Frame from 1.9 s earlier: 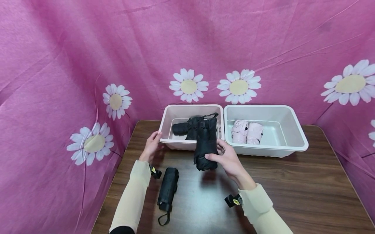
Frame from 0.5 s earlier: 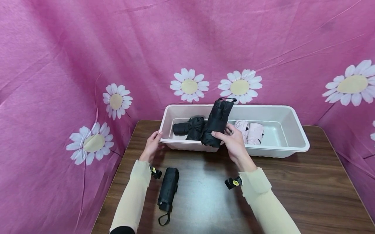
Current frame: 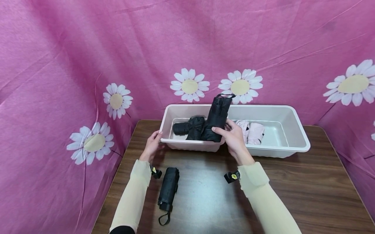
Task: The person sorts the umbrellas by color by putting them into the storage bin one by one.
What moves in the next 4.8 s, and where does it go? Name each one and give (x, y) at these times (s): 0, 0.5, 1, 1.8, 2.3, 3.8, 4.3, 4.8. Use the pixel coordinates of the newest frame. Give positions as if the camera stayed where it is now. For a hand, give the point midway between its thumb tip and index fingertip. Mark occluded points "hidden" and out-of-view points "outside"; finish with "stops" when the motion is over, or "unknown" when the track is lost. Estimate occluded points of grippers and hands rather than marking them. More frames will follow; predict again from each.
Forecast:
black folded umbrella: (217, 119) (215, 119) (214, 127) stops
right hand: (220, 123) (220, 122) (226, 122) (220, 125) (205, 142) (174, 189) stops

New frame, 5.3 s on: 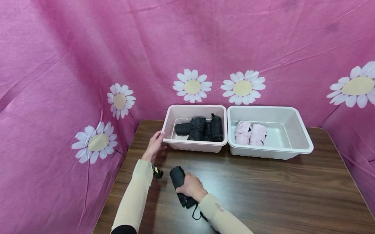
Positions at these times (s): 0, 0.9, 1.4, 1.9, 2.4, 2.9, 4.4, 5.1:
black folded umbrella: (182, 187) (187, 186) (186, 184) (187, 177) (190, 162) (197, 141) (197, 118) (179, 128)
right hand: (184, 188) (189, 185) (188, 182) (188, 174) (192, 161) (200, 140) (199, 117) (201, 122)

